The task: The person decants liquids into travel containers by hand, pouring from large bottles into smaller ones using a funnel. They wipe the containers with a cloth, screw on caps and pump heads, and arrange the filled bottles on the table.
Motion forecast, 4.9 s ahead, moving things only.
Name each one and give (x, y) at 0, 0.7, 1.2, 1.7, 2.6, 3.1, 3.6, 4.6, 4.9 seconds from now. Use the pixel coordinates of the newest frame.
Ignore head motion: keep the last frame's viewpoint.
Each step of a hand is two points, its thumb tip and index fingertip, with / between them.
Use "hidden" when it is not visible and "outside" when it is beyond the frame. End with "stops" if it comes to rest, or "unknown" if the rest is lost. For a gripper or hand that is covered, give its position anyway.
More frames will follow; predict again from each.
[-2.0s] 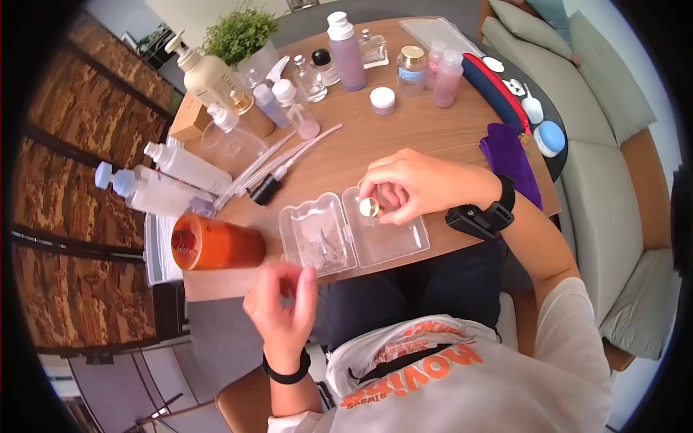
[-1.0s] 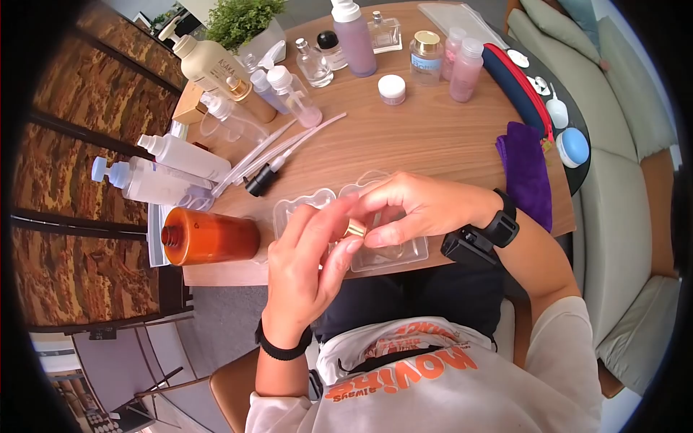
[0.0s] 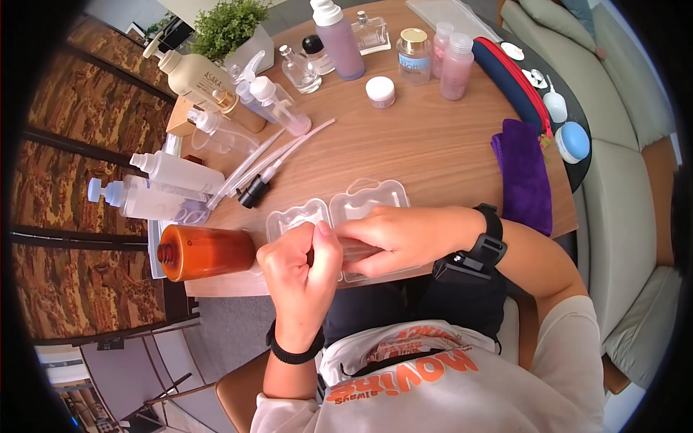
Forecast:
small clear glass bottle: (356, 250) (349, 237) (348, 238) (344, 235) (340, 218) (346, 220) (342, 213) (346, 210) (343, 220)
small gold cap: (330, 252) (323, 243) (321, 245) (318, 243) (275, 225) (260, 219) (257, 228) stops
left hand: (323, 224)/(320, 256) (315, 262)/(307, 232) (320, 251)/(307, 238) (331, 256)/(310, 230) (258, 226)/(254, 210) (257, 232)/(255, 216) (251, 248)/(240, 237) (178, 287)/(212, 293) (176, 293)/(211, 293)
right hand: (352, 274)/(343, 252) (349, 247)/(332, 233) (349, 250)/(328, 235) (346, 250)/(327, 230) (345, 235)/(333, 211) (353, 233)/(342, 214) (347, 231)/(339, 206) (347, 232)/(342, 205) (348, 238)/(340, 213)

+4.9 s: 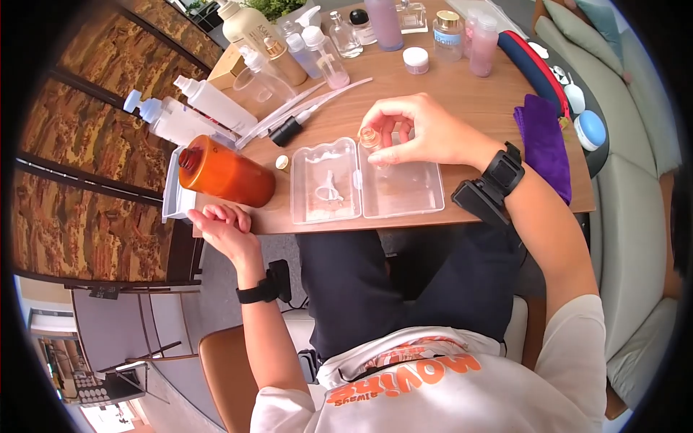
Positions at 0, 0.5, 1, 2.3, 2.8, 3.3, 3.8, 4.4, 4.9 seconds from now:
small clear plastic funnel: (328, 191) (328, 191) (328, 191) (328, 191) (324, 188) (358, 153) (366, 148) stops
left hand: (185, 210)/(221, 219) (195, 207)/(226, 222) (192, 210)/(228, 219) (281, 204)/(278, 196) (307, 185)/(307, 173) (343, 140)/(340, 126) (367, 153)/(350, 125) (257, 178)/(231, 170) (223, 178)/(192, 175)

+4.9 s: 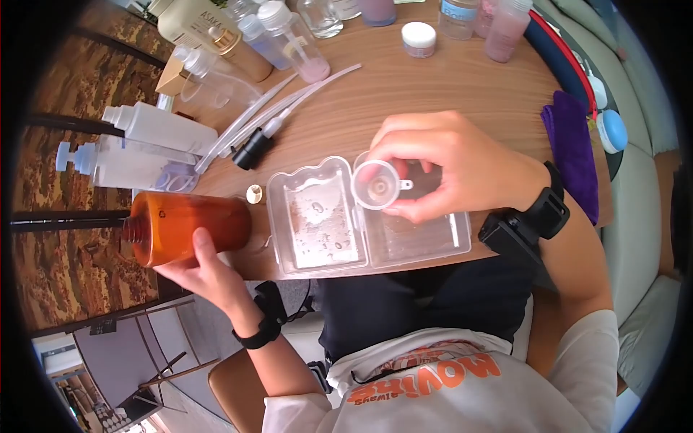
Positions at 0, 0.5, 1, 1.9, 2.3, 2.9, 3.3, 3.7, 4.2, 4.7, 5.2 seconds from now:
large amber bottle: (187, 226) (164, 239) (252, 230) (288, 210) (295, 207) (301, 206) (301, 203) (301, 201) (301, 202) (298, 205) (296, 207)
left hand: (186, 231)/(150, 232) (188, 228)/(150, 217) (303, 262)/(215, 205) (312, 241)/(235, 173) (308, 244)/(250, 169) (296, 237)/(255, 161) (287, 235)/(254, 156) (286, 232)/(253, 154) (290, 233)/(254, 154) (287, 242)/(245, 159) (288, 243)/(240, 162)
right hand: (394, 210)/(379, 175) (391, 218)/(369, 147) (392, 222)/(366, 157) (393, 208)/(378, 162) (393, 208)/(371, 165) (392, 207)/(372, 169) (392, 207)/(371, 168) (393, 208)/(371, 167) (394, 207)/(376, 168) (392, 208)/(377, 165) (398, 211)/(370, 155)

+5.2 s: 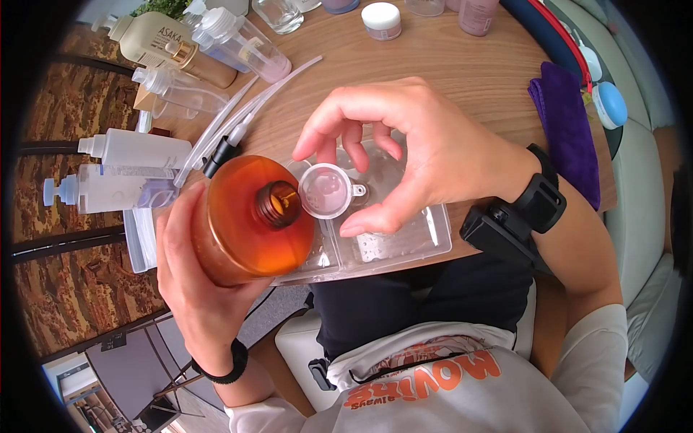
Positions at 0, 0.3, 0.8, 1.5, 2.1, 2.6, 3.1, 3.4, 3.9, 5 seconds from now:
left hand: (255, 255)/(190, 183) (252, 256)/(183, 186) (277, 253)/(192, 193) (261, 256)/(190, 193) (277, 255)/(191, 195) (258, 251)/(187, 183) (247, 246)/(189, 176) (248, 243)/(187, 175) (254, 245)/(189, 177) unknown
right hand: (356, 217)/(315, 159) (363, 218)/(322, 152) (365, 218)/(323, 163) (356, 214)/(320, 161) (348, 216)/(319, 162) (344, 208)/(318, 163) (354, 203)/(318, 167) unknown

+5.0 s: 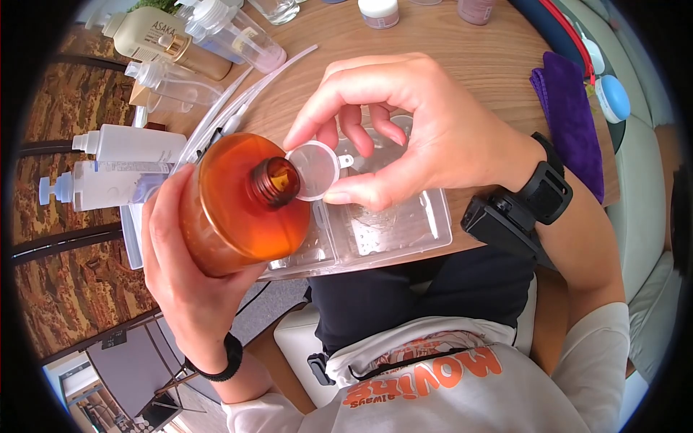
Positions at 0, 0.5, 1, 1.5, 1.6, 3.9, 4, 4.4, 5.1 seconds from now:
large amber bottle: hidden (241, 202) (239, 201) (237, 200) (237, 200) (235, 202) (234, 202) (221, 204) (139, 257)

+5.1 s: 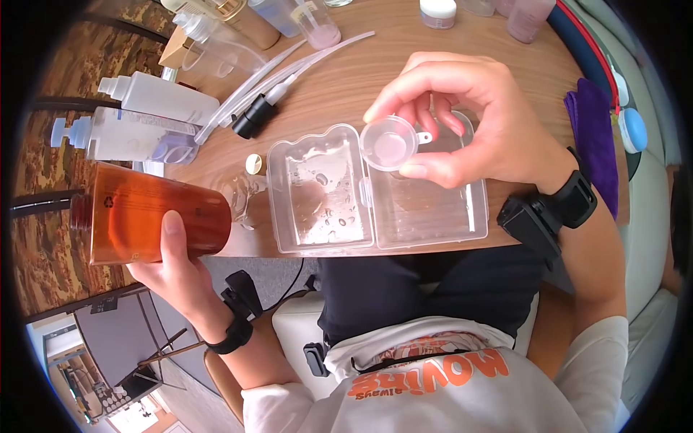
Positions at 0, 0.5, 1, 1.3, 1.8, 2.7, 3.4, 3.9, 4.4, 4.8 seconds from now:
small clear plastic funnel: (389, 144) (393, 146) (396, 147) (396, 146) (395, 146) (401, 144) (405, 128) (422, 121) (426, 106) (430, 121)
large amber bottle: (153, 215) (183, 202) (190, 200) stops
left hand: (172, 209)/(130, 193) (206, 194)/(160, 184) (187, 217)/(167, 194) (145, 295)/(150, 239) (140, 233)/(143, 202) unknown
right hand: (414, 170)/(379, 123) (422, 172)/(386, 125) (423, 179)/(385, 121) (420, 184)/(377, 114) (413, 181)/(382, 122) (421, 176)/(381, 116) (419, 172)/(377, 101) (424, 164)/(393, 95) (432, 127)/(435, 96) (440, 139)/(444, 104)

